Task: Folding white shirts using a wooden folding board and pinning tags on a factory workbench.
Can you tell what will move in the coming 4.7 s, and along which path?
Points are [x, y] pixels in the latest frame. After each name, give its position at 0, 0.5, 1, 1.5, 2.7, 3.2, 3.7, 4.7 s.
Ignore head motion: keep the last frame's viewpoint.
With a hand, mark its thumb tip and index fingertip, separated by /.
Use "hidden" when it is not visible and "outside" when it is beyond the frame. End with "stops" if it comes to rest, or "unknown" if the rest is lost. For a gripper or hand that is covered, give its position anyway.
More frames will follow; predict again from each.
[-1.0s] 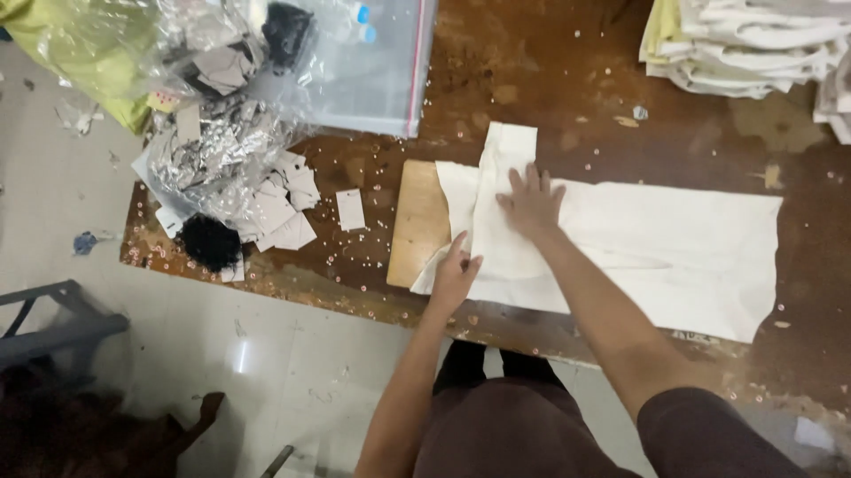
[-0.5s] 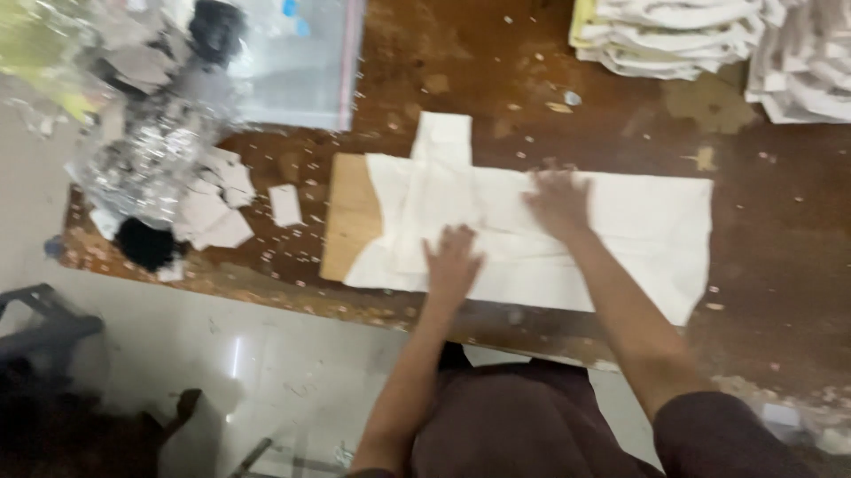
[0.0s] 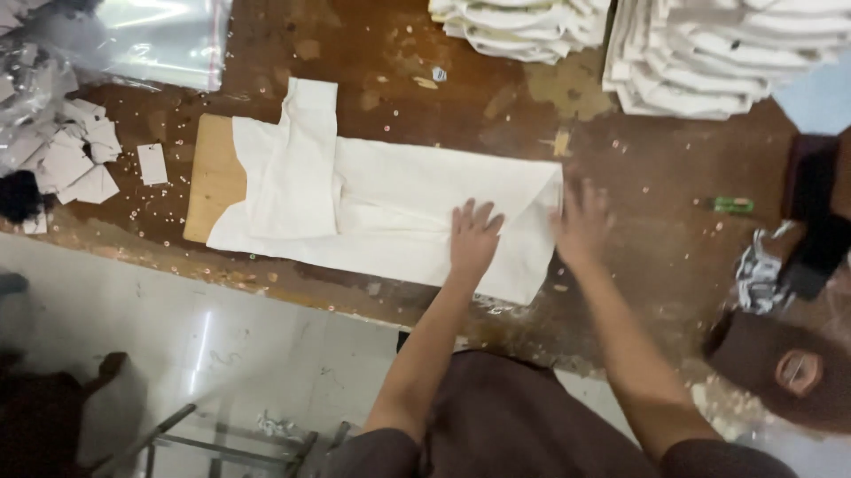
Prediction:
white shirt: [379, 210] [381, 216] [350, 215] [294, 198] [253, 201] [306, 219] [302, 200] [181, 165]
wooden folding board: [217, 177] [217, 177] [217, 177] [217, 177] [339, 241] [388, 243] [483, 238] [532, 186]
left hand: [495, 239]/[503, 216] [519, 309]/[514, 266] [433, 276]/[435, 275] [370, 273]/[378, 267] [274, 296]/[272, 295] [306, 280]/[299, 277] [312, 269]/[304, 271] [158, 185]/[157, 182]
right hand: [551, 210]/[567, 187] [535, 210]/[549, 192] [491, 232]/[466, 220] [371, 201]/[367, 202] [301, 152]/[294, 142] [400, 248]/[404, 250] [547, 273]/[549, 276] [169, 150]/[165, 130]

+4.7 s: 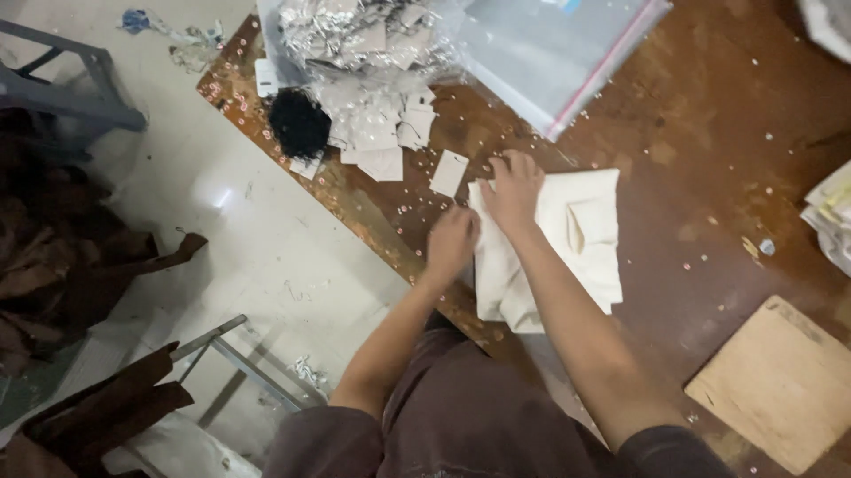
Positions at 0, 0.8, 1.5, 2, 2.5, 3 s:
white shirt: [556, 248] [556, 248] [543, 246] [543, 251] [553, 271] [558, 277]
white paper tag with string: [448, 173] [508, 280] [560, 371] [576, 344] [576, 349] hidden
left hand: [475, 223]/[474, 219] [547, 303]/[553, 299] [538, 316]/[538, 312] [532, 315]/[533, 312] [552, 337]/[552, 331] [541, 302]/[538, 303]
right hand: [484, 181]/[493, 163] [622, 307]/[618, 313] [573, 356]/[571, 347] [545, 330]/[536, 330] [542, 323]/[536, 317] [543, 363]/[543, 355]

